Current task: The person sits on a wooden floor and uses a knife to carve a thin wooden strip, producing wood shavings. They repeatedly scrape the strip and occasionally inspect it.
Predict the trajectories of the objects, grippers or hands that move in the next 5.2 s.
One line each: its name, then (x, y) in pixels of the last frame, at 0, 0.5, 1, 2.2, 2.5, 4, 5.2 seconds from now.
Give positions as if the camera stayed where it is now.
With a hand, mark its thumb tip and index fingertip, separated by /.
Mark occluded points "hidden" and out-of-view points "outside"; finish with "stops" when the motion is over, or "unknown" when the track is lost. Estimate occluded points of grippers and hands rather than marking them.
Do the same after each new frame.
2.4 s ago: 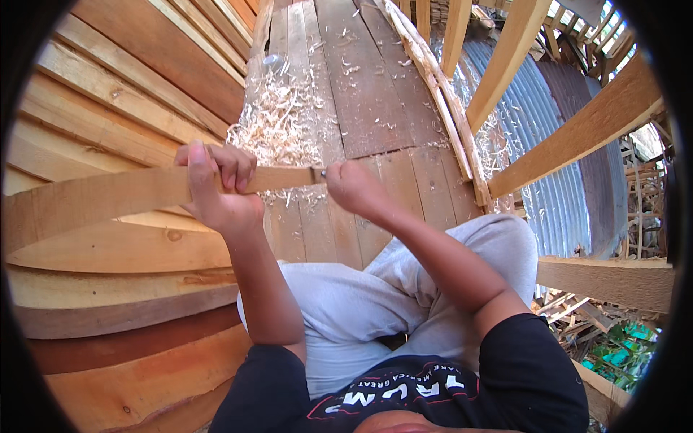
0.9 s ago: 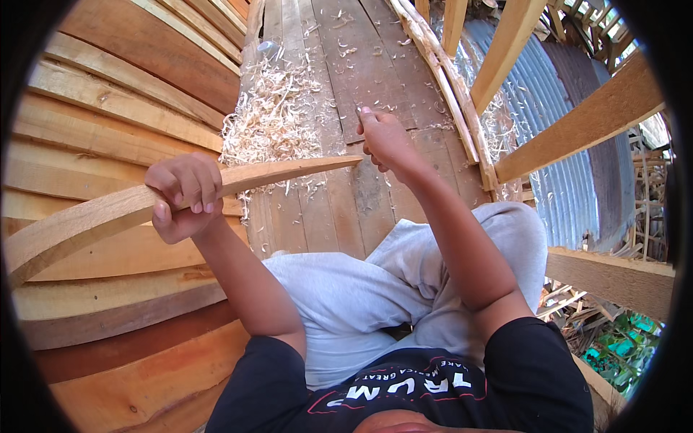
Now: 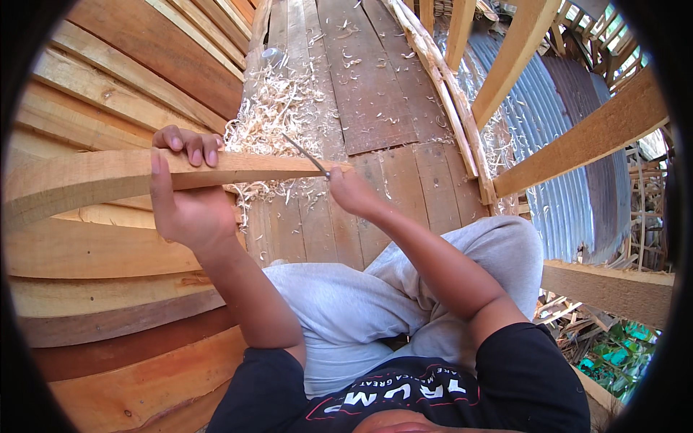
long wooden strip: (184, 170) (240, 178) (233, 189) (156, 223) (160, 222) (159, 224) (221, 194)
carving knife: (317, 165) (351, 170) (360, 169) (320, 172) (317, 168) (357, 166) (304, 172)
left hand: (158, 149)/(175, 149) (168, 183)/(178, 189) (172, 197)/(174, 200) (195, 214)/(188, 214) (199, 216)/(188, 215) (201, 217)/(187, 214) (173, 202)/(168, 205)
right hand: (336, 169)/(339, 184) (350, 166)/(358, 180) (367, 177)/(369, 184) (336, 170)/(341, 184) (334, 164)/(340, 182) (362, 176)/(363, 180) (323, 168)/(331, 183)

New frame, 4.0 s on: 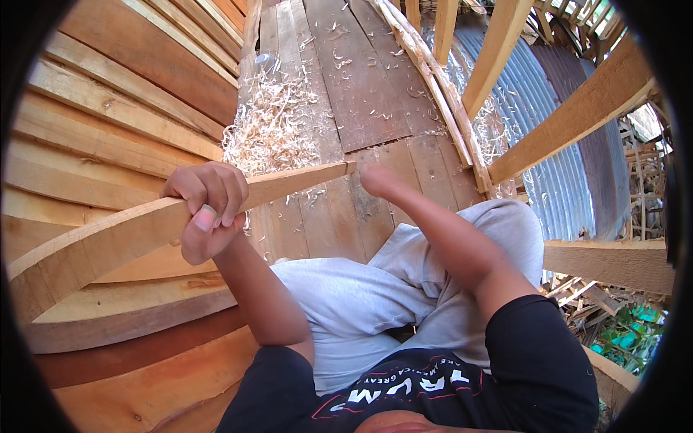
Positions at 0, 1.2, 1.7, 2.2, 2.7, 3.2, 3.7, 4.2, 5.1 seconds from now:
long wooden strip: (168, 220) (225, 192) (197, 141) (158, 127) (118, 101) (158, 40) (211, 17) (171, 47) (148, 192)
carving knife: (352, 165) (301, 173) (326, 134) (319, 148) (322, 156) (328, 143) (332, 143) (323, 151) (329, 168)
left hand: (207, 211)/(194, 210) (180, 200)/(174, 205) (174, 133)/(173, 121) (198, 122)/(198, 115) (225, 118)/(207, 122) (245, 109)/(217, 97) (290, 101)/(256, 99) (255, 104)/(232, 116) (195, 159)/(196, 171)
right hand: (357, 173)/(359, 177) (319, 167)/(328, 182) (341, 138)/(347, 168) (335, 146)/(345, 176) (332, 150)/(345, 176) (336, 146)/(344, 174) (338, 142)/(344, 172) (334, 145)/(342, 176) (333, 164)/(336, 189)

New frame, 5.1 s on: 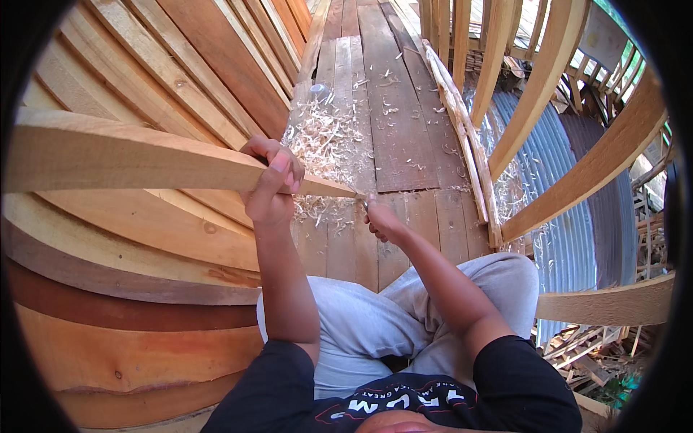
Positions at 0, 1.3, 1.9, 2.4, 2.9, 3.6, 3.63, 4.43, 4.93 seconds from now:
long wooden strip: (222, 169) (286, 174) (298, 175) (300, 173) (298, 176) (286, 180) stops
carving knife: (363, 200) (355, 188) (334, 186) (354, 188) (338, 191) (336, 189) (329, 191) (342, 188) (339, 186)
left hand: (275, 157)/(269, 166) (232, 156)/(237, 172) (249, 156)/(258, 173) (245, 154)/(254, 175) (245, 162)/(254, 178) (230, 165)/(239, 182) stops
right hand: (367, 197)/(365, 221) (367, 197)/(362, 218) (361, 189)/(360, 211) (366, 188)/(365, 207) (359, 190)/(358, 208) (355, 187)/(356, 212) (348, 188)/(352, 214) (356, 181)/(352, 205) (356, 184)/(354, 208)

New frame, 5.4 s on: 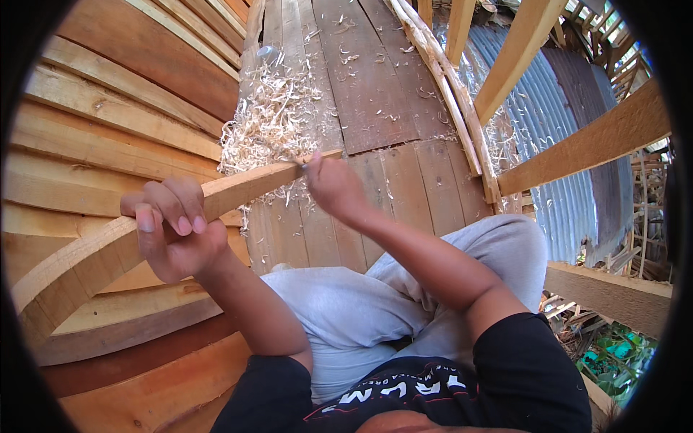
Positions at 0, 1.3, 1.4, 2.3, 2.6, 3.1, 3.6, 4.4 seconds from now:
long wooden strip: (212, 198) (212, 201) (214, 197) (207, 201) (207, 199) (207, 206) (177, 209) (209, 194)
carving knife: (299, 163) (298, 166) (323, 159) (314, 161) (323, 159) (308, 162) (313, 156) (334, 118)
left hand: (139, 218)/(160, 227) (147, 215)/(165, 227) (143, 206)/(161, 219) (137, 220)/(156, 228) (140, 223)/(156, 229) (145, 229)/(161, 239) (109, 202)/(106, 167) (154, 210)/(147, 193)
right hand: (316, 158)/(325, 183) (317, 162)/(325, 188) (337, 153)/(339, 176) (323, 159)/(331, 184) (334, 157)/(341, 180) (323, 160)/(332, 187) (323, 164)/(333, 186) (330, 143)/(346, 141)

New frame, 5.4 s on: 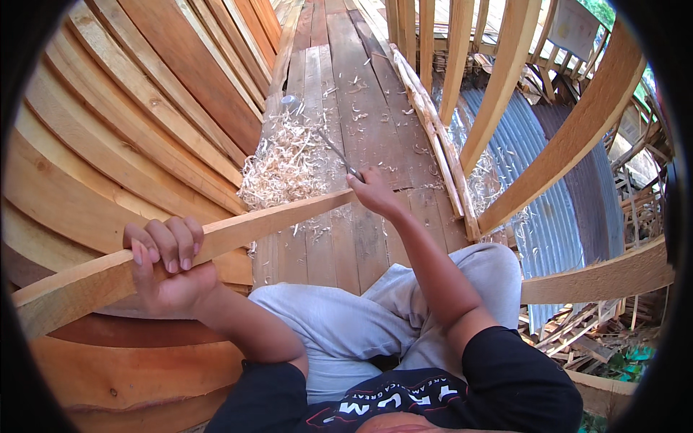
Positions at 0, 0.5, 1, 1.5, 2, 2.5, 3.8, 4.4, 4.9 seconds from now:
long wooden strip: (213, 237) (221, 236) (219, 233) (231, 222) (181, 236) (190, 233) (235, 212) (232, 215) (241, 211)
carving knife: (349, 166) (357, 164) (339, 173) (314, 189) (334, 171) (335, 179) (302, 185) (314, 183) (360, 177)
left hand: (133, 246)/(150, 260) (145, 251)/(157, 263) (146, 246)/(158, 251) (158, 230)/(172, 229) (199, 203)/(207, 218) (212, 217)/(216, 221) (205, 206)/(215, 215) (197, 211)/(205, 221) (204, 212)/(213, 220)
right hand: (348, 175)/(357, 186) (359, 164)/(359, 183) (346, 180)/(347, 192) (324, 202)/(327, 196) (337, 186)/(341, 182) (351, 174)/(352, 197) (329, 184)/(332, 203) (331, 180)/(333, 198) (366, 177)/(369, 189)

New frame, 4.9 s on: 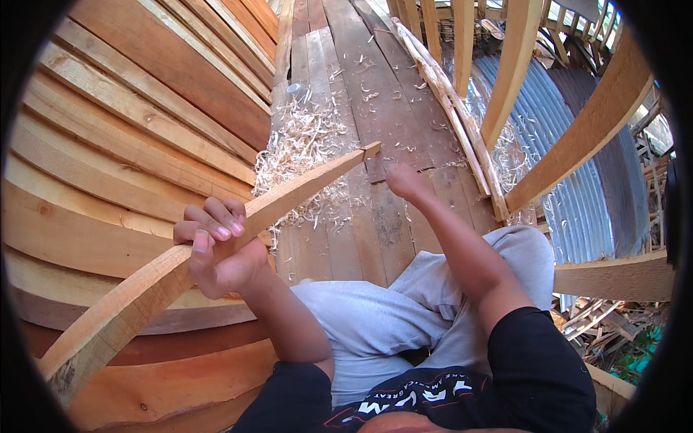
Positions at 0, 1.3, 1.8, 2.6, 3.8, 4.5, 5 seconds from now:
long wooden strip: (238, 231) (261, 215) (251, 220) (235, 233) (241, 225) (238, 224) (233, 225)
carving knife: (374, 165) (367, 158) (326, 177) (323, 187) (330, 172) (330, 175) (358, 163)
left hand: (199, 239)/(211, 243) (207, 242)/(218, 248) (197, 248)/(209, 253) (168, 259)/(181, 261) (182, 241)/(192, 247) (185, 239)/(193, 245) (180, 236)/(188, 242)
right hand: (380, 164)/(385, 176) (375, 159)/(379, 179) (342, 173)/(350, 194) (341, 178)/(349, 204) (348, 169)/(353, 192) (349, 168)/(356, 190) (374, 166)/(377, 179)

